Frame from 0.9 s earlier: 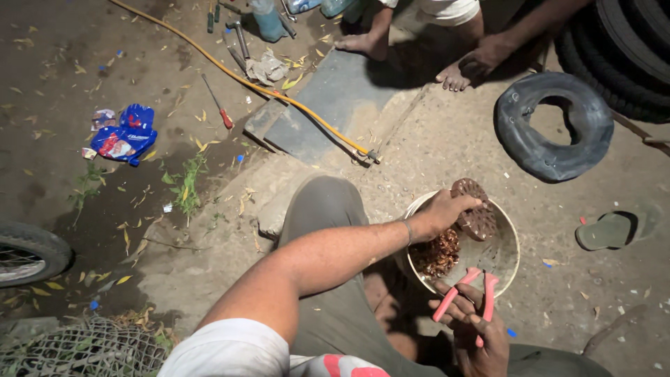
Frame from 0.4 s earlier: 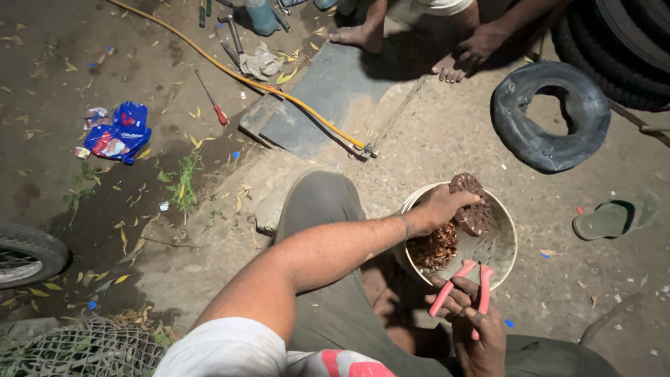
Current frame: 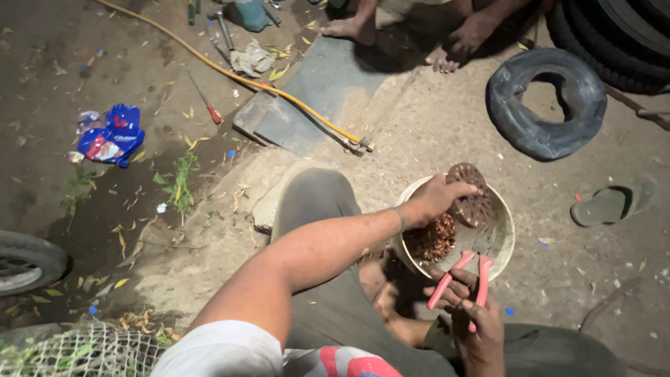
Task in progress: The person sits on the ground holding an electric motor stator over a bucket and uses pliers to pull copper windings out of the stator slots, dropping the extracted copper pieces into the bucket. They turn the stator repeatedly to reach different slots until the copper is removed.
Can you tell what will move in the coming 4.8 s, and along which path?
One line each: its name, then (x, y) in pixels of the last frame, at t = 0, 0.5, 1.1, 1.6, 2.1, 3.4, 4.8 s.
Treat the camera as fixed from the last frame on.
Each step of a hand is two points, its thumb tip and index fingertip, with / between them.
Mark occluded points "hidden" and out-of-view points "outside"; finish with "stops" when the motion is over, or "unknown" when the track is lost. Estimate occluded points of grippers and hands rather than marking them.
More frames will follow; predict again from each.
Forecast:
round brown slotted motor stator: (469, 195) (459, 182) (459, 199) (468, 185) (469, 192) (452, 208) (454, 203)
pink-handled pliers: (471, 273) (479, 270) (457, 267) (501, 255) (481, 252) (443, 262) (464, 286)
left hand: (474, 187)/(479, 190) (450, 167)/(464, 170) (459, 194)/(468, 190) (494, 190)/(486, 201) (487, 205)/(470, 204) (443, 185)/(464, 205) (444, 181)/(460, 181)
right hand: (466, 303)/(454, 271) (452, 300)/(461, 270) (446, 305)/(455, 291) (453, 265)/(463, 257) (459, 266)/(469, 257) (427, 286)/(423, 267) (457, 290)/(471, 270)

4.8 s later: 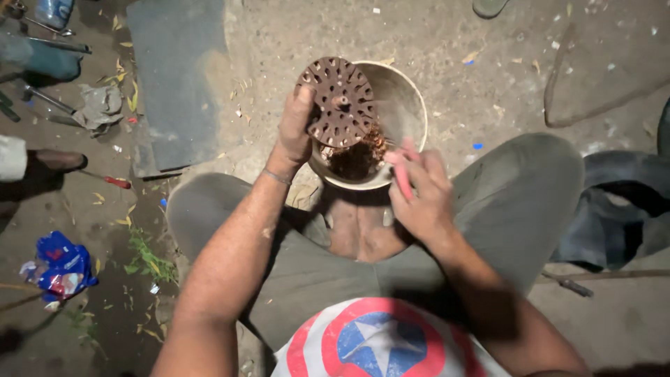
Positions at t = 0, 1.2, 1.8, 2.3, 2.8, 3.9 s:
round brown slotted motor stator: (337, 102) (345, 116) (353, 118) (393, 142) (655, 121) hidden
pink-handled pliers: (400, 173) (490, 135) hidden hidden hidden hidden
left hand: (305, 90)/(329, 73) (310, 93)/(338, 88) (314, 92)/(347, 91) (356, 122)/(392, 124) (401, 160)/(403, 135) (361, 146)/(351, 121)
right hand: (399, 180)/(393, 155) (474, 156)/(481, 151) (487, 198)/(491, 193) (412, 201)/(426, 161) (651, 170)/(668, 158) outside

